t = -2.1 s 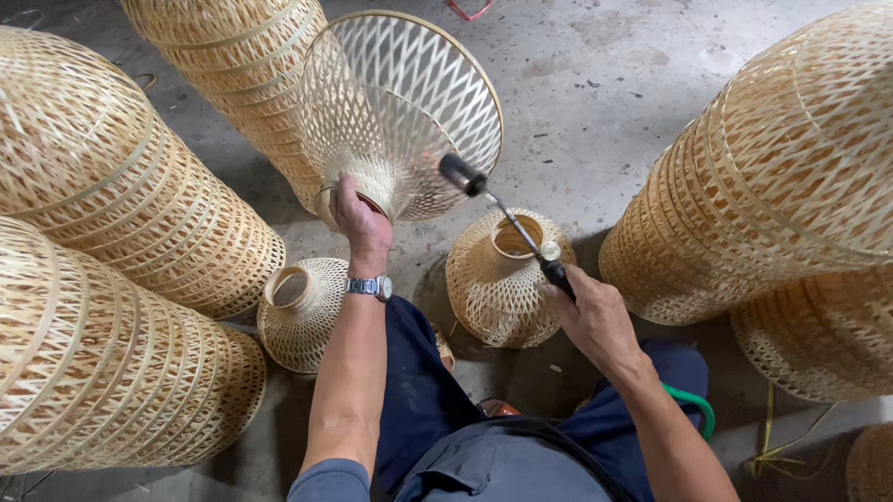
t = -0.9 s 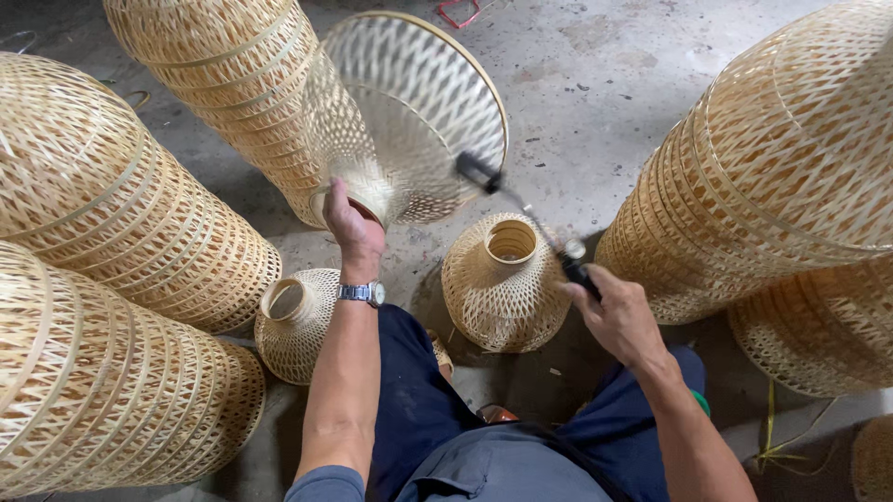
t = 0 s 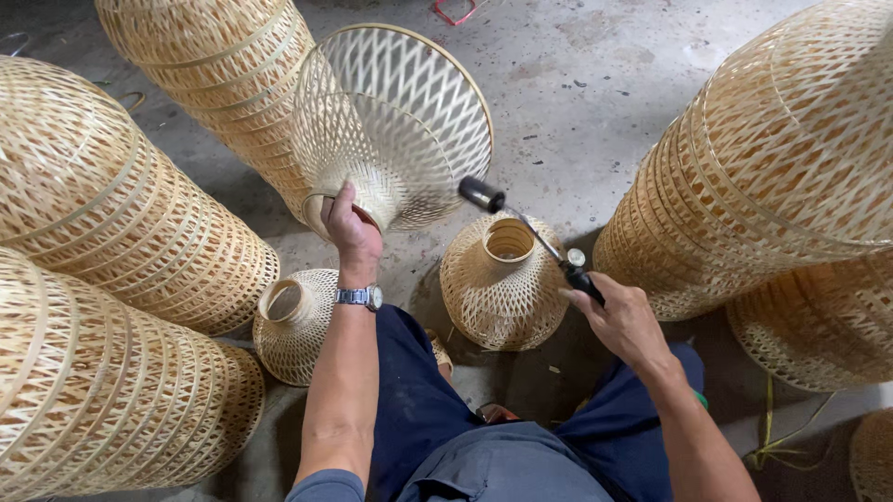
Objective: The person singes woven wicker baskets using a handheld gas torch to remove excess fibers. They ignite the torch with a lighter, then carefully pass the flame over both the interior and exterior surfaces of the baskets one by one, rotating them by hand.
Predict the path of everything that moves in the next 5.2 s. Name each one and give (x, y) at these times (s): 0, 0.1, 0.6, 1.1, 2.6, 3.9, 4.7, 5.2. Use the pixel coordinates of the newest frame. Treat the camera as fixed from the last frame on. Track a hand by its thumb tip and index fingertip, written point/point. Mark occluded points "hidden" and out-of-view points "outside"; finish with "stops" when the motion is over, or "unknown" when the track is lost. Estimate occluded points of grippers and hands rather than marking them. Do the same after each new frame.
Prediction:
flared woven wicker basket: (388, 131) (380, 126) (379, 113) (369, 105) (358, 88) (328, 108) (403, 184) (409, 192)
handheld gas torch with green hose: (537, 234) (548, 221) (537, 216) (525, 213) (596, 128) (657, 87) (637, 153) (594, 143)
left hand: (342, 181)/(344, 167) (353, 181)/(347, 163) (376, 195)/(367, 174) (383, 196)/(380, 182) (365, 227)/(373, 206) (316, 179)/(314, 180) (299, 165)/(307, 172) (297, 195)/(308, 196)
right hand: (572, 290)/(586, 287) (567, 288)/(581, 282) (570, 280)/(584, 271) (576, 274)/(581, 257) (633, 217)/(644, 198) (698, 171)/(712, 156) (705, 233)/(710, 200) (645, 210)/(649, 193)

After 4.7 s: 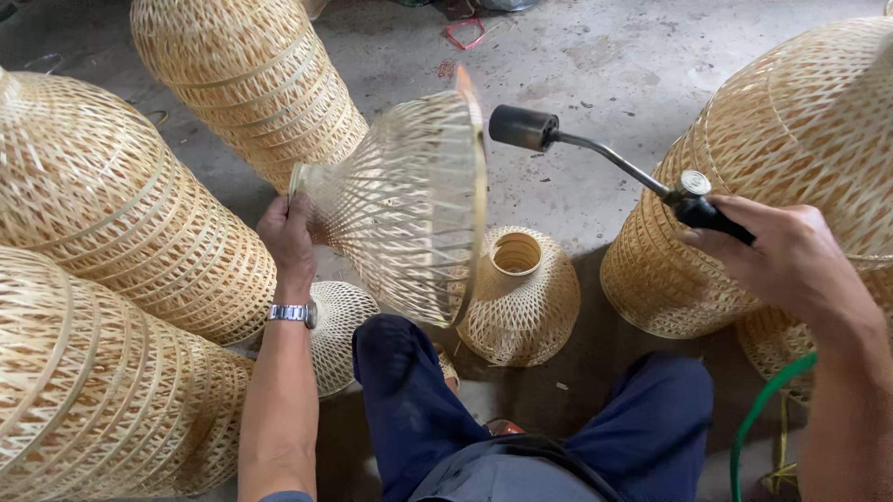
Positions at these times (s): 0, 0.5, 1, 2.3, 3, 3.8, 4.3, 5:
flared woven wicker basket: (405, 205) (411, 213) (435, 211) (431, 209) (460, 250) (421, 215) (388, 161) (359, 122)
handheld gas torch with green hose: (625, 165) (583, 158) (546, 167) (590, 142) (615, 107) (578, 148) (590, 156) (570, 211)
left hand: (306, 192)/(314, 199) (304, 220)/(315, 221) (332, 237)/(352, 230) (334, 379)/(353, 345) (386, 399)/(397, 338) (330, 237)/(314, 212) (286, 208)/(265, 176) (255, 190)/(222, 158)
right hand: (696, 237)/(698, 206) (637, 219)/(639, 202) (595, 227)/(600, 218) (635, 223)/(647, 209) (611, 196)/(623, 201) (627, 209)/(649, 201) (629, 214)/(659, 208) (627, 259)/(637, 251)

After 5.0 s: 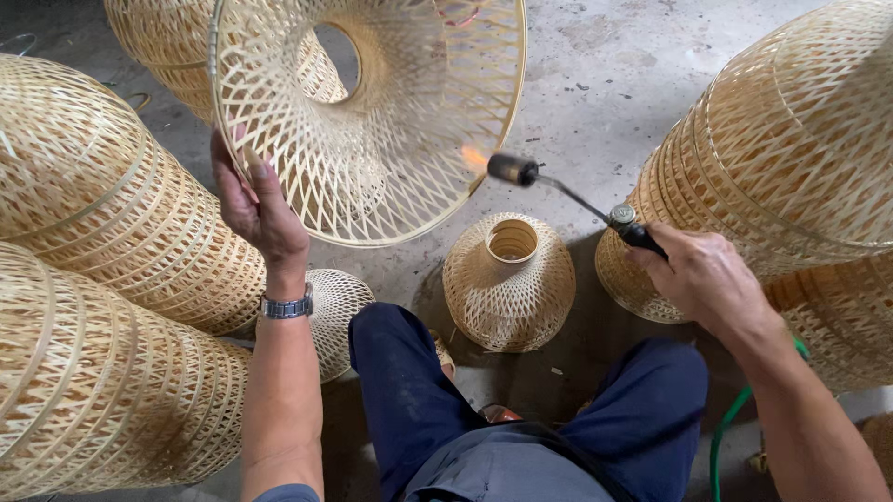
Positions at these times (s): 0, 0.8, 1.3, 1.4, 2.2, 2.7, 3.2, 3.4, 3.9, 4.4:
flared woven wicker basket: (367, 95) (407, 88) (441, 91) (448, 94) (478, 101) (487, 95) (486, 76) (487, 75) (466, 73) (430, 75)
handheld gas torch with green hose: (580, 201) (563, 155) (552, 110) (549, 106) (532, 86) (479, 162) (490, 153) (499, 159) (499, 225) (551, 217)
left hand: (255, 162)/(221, 126) (285, 165)/(248, 123) (316, 166)/(283, 128) (320, 168)/(289, 131) (350, 177)/(326, 144) (342, 170)/(321, 137) (323, 151)/(293, 107) (320, 142)/(288, 94) (285, 133)/(259, 83) (278, 134)/(239, 91)
right hand: (636, 253)/(646, 244) (598, 216)/(621, 219) (580, 181)/(600, 186) (575, 179)/(596, 183) (556, 173)/(576, 156) (528, 219)/(543, 201) (544, 223)/(551, 202) (542, 235)/(554, 214) (562, 276)/(566, 246) (600, 279)/(614, 245)

